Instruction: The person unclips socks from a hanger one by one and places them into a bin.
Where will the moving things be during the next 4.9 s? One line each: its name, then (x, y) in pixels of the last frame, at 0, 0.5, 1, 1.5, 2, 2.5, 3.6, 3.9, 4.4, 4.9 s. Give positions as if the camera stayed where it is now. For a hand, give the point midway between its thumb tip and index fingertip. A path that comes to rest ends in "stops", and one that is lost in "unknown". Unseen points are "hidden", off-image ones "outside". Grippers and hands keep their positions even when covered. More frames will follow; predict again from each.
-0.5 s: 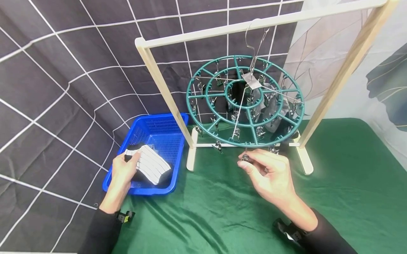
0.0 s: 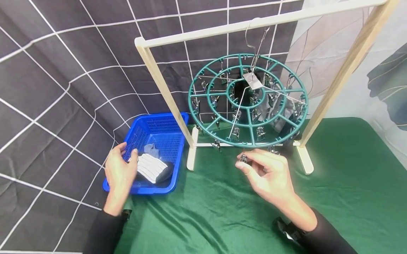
white striped sock with black cuff: hidden hidden hidden (253, 171) (253, 171) (253, 171) (246, 178) (248, 185) (248, 192) (171, 154)
left hand: (132, 147) (226, 156) (240, 141) (223, 135) (214, 131) (232, 176) (239, 161) (241, 163) (245, 169) (161, 143)
right hand: (239, 162) (240, 160) (239, 160) (256, 159) (279, 138) (272, 142) (256, 158) (242, 156) (246, 157) (246, 156)

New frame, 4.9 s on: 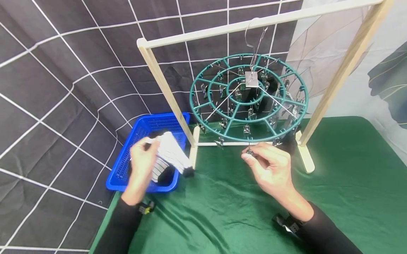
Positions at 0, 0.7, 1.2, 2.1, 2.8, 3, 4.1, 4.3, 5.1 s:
white striped sock with black cuff: (172, 152) (155, 163) stops
black sock: (249, 162) (249, 162) (249, 162) (249, 162) (249, 162) (249, 162) (239, 170) (238, 172) (242, 179)
left hand: (163, 142) (133, 138) (223, 141) (220, 130) (215, 136) (219, 154) (239, 154) (239, 155) (245, 159)
right hand: (246, 154) (244, 156) (237, 157) (274, 138) (274, 134) (270, 136) (260, 143) (247, 154) (243, 150)

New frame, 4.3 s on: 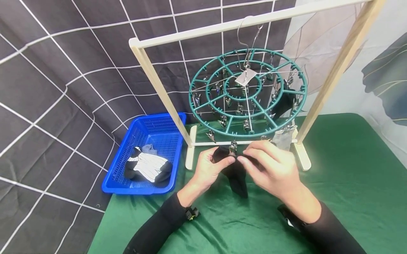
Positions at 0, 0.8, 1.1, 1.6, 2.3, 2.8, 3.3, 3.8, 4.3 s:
black sock: (236, 173) (240, 180) (240, 182) (191, 161) (148, 163) (153, 161) stops
left hand: (236, 155) (242, 159) (242, 165) (183, 144) (134, 154) (163, 135) (237, 135) (225, 131) (211, 126)
right hand: (244, 154) (240, 150) (241, 150) (242, 150) (240, 152) (239, 152) (239, 151) (240, 154) (278, 126)

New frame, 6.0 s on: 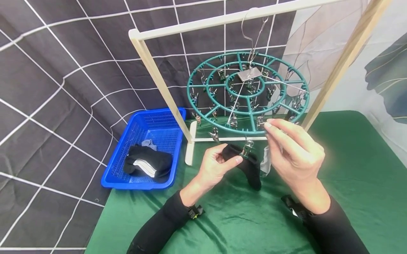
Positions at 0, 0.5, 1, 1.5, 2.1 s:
black sock: (247, 166) (248, 170) (253, 172) (214, 166) (155, 153)
left hand: (243, 156) (244, 155) (247, 158) (204, 151) (142, 149)
right hand: (271, 128) (249, 145) (249, 147) (253, 143) (253, 145)

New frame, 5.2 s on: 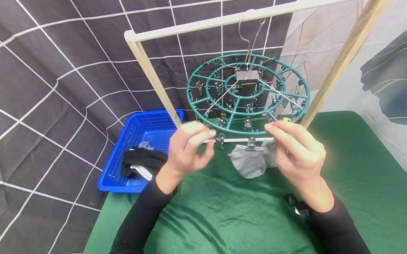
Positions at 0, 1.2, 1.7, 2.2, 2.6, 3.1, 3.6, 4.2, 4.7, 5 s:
light gray sock: (248, 161) (241, 168) (236, 167) (242, 170) (227, 177) (156, 151) (145, 159) (149, 162) stops
left hand: (217, 136) (240, 153) (240, 153) (246, 157) (227, 158) (145, 138) (129, 149) (162, 133) (237, 131) (223, 126)
right hand: (278, 129) (258, 136) (242, 146) (243, 147) (246, 147) (243, 149) (242, 149) (240, 151) (238, 152) (242, 155)

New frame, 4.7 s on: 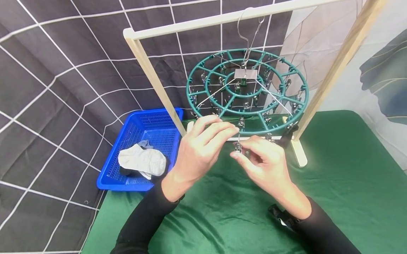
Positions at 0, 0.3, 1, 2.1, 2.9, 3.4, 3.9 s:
light gray sock: hidden hidden (243, 158) (243, 158) (235, 167) (237, 171) (233, 182)
left hand: (235, 130) (221, 125) (208, 117) (230, 149) (238, 153) (241, 157) (242, 164)
right hand: (236, 151) (240, 154) (284, 124) (279, 128) (261, 140) (240, 147) (241, 150)

